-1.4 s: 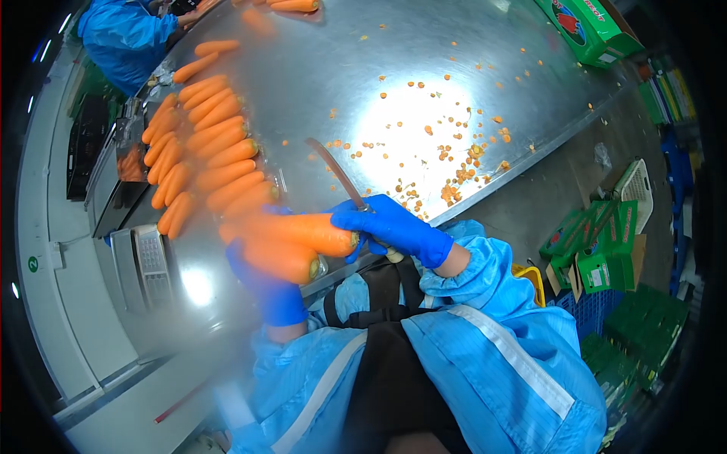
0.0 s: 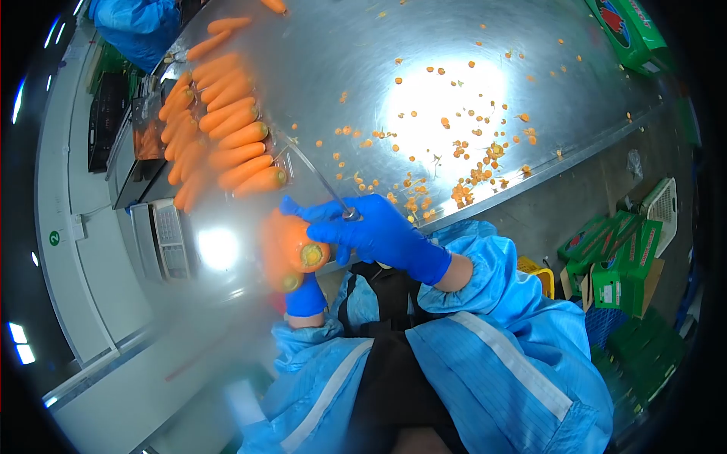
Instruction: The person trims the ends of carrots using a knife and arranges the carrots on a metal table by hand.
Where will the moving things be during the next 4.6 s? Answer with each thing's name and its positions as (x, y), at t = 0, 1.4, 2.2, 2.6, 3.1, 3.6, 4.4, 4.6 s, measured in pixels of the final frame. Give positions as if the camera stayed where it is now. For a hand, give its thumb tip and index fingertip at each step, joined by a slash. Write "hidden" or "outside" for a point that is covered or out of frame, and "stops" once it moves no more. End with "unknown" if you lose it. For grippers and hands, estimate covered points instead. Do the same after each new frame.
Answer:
curved knife: (326, 184) (474, 314) (343, 211) (340, 209) (345, 218) (335, 214) (290, 201) (330, 189)
long tapered carrot: (281, 270) (347, 215) (331, 206) (330, 207) (335, 215) (330, 216) (234, 228) (238, 230)
clear plastic tray: hidden hidden (304, 247) (307, 247) (300, 250) (236, 217) (241, 227) (245, 229)
left hand: (269, 235)/(273, 215) (336, 192)/(361, 190) (280, 246)/(277, 235) (280, 246)/(276, 236) (262, 246)/(259, 239) (218, 225)/(211, 215) (219, 240)/(209, 223) (222, 235)/(216, 218)
right hand: (315, 232)/(308, 221) (458, 308)/(469, 290) (321, 240)/(325, 230) (319, 237)/(324, 232) (322, 245)/(329, 236) (312, 244)/(322, 238) (281, 226)/(283, 216) (313, 215)/(317, 210)

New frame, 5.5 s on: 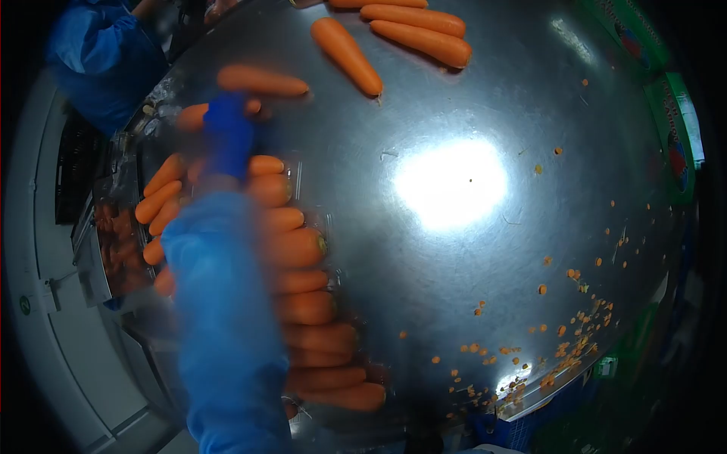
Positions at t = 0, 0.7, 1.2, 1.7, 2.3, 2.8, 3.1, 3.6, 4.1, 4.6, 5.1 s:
curved knife: hidden (492, 417) outside outside outside (344, 452) (278, 440) (270, 422) (321, 436) (341, 439) (384, 430)
long tapered carrot: hidden (260, 399) (260, 399) (260, 399) (260, 399) (275, 397) (288, 384) (281, 409) (288, 409) (274, 396) (251, 354)
thick orange carrot: (216, 113) (157, 281) outside outside outside (305, 447) (266, 439) (261, 426) (274, 418) (260, 402) (234, 353)
clear plastic tray: (287, 385) (287, 385) (287, 385) (287, 385) (287, 385) (287, 385) (287, 385) (287, 385) (288, 399) (272, 390) (246, 352)
left hand: (241, 115)/(241, 96) (75, 364)/(90, 295) outside outside outside (281, 445)/(265, 440) (270, 422)/(263, 418) (273, 442)/(251, 437) (290, 442)/(260, 422) (282, 425)/(248, 413) (236, 374)/(210, 367)
right hand: (474, 424)/(470, 424) (478, 427)/(475, 420) outside outside outside outside/(336, 443) outside/(282, 433) (284, 439)/(272, 420) (328, 452)/(323, 439) outside/(345, 443) (382, 449)/(379, 435)

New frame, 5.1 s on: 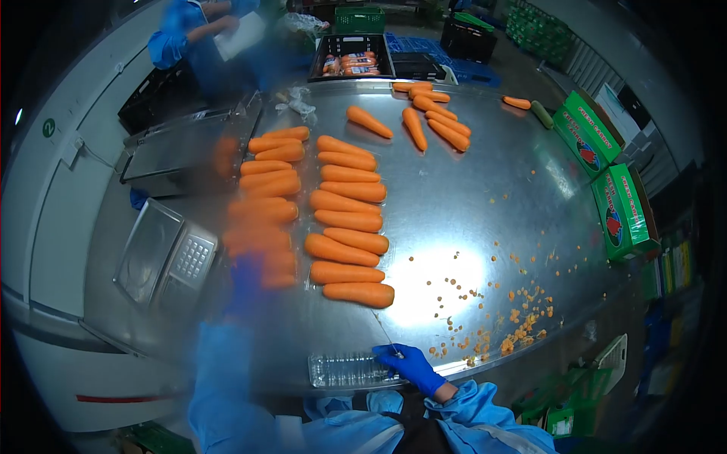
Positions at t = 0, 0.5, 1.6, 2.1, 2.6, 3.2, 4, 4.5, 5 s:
curved knife: (386, 335) (379, 324) (437, 342) (473, 337) (459, 328) (495, 190) (492, 168) (528, 283) (530, 332)
long tapered carrot: (273, 279) (274, 248) (262, 229) stops
thick orange carrot: (270, 262) (273, 230) (266, 214) stops
stout orange carrot: (415, 128) (415, 128) (415, 128) (415, 128) (415, 128) (415, 128) (428, 138) (459, 275) (453, 311)
long orange carrot: (449, 135) (449, 135) (449, 135) (449, 135) (449, 135) (449, 135) (466, 169) (493, 269) (499, 313)
clear plastic tray: (274, 271) (275, 239) (266, 223) stops
clear plastic tray: (352, 368) (352, 368) (352, 368) (365, 361) (277, 321) hidden hidden hidden hidden
left hand: (255, 284)/(259, 250) (250, 246)/(262, 214) (362, 355)/(364, 347) (356, 350)/(362, 340) (264, 312)/(268, 298) (385, 177)/(390, 159) (432, 141)/(435, 130) (455, 231)/(463, 241) (455, 279)/(452, 275)
right hand: (380, 358)/(376, 350) (371, 345)/(367, 338) (430, 354)/(427, 345) (461, 356)/(455, 346) (449, 345)/(444, 336) (483, 202)/(487, 192) (480, 175)/(480, 182) (512, 292)/(501, 288) (512, 344)/(501, 337)

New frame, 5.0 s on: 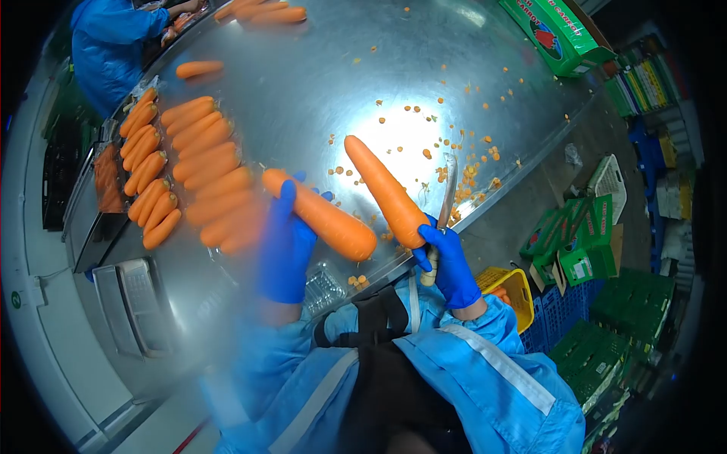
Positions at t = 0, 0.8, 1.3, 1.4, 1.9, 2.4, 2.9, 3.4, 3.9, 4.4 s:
curved knife: (448, 202) (410, 244) (371, 287) (374, 281) (373, 287) (459, 201) (326, 261) (280, 257) (198, 281) (200, 272)
stout orange carrot: (323, 216) (316, 232) (341, 259) (341, 259) (351, 272) (335, 285) (278, 296) (244, 290) (189, 303) (199, 301)
long orange carrot: (386, 193) (330, 278) (346, 290) (344, 292) (353, 306) (333, 318) (267, 332) (188, 326) (203, 316) (203, 318)
left hand: (283, 187)/(297, 177) (347, 266)/(318, 216) (361, 289)/(345, 245) (359, 294)/(344, 247) (366, 308)/(355, 256) (333, 312)/(333, 256) (230, 320)/(236, 258) (204, 314)/(186, 311) (226, 316)/(210, 302) (223, 320)/(201, 302)
right hand: (421, 229)/(409, 220) (389, 283)/(392, 260) (396, 288)/(384, 272) (401, 279)/(394, 264) (400, 290)/(393, 274) (445, 232)/(434, 230) (324, 308)/(314, 275) (275, 294)/(280, 286) (211, 307)/(197, 278) (214, 294)/(207, 277)

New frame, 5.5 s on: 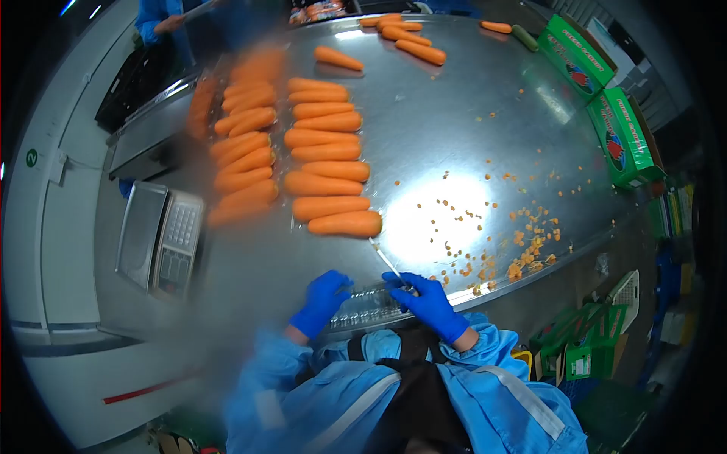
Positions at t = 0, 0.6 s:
curved knife: (391, 267) (435, 267)
left hand: (350, 295)/(350, 284) (319, 282)/(321, 272)
right hand: (394, 293)/(390, 276) (432, 289)/(427, 276)

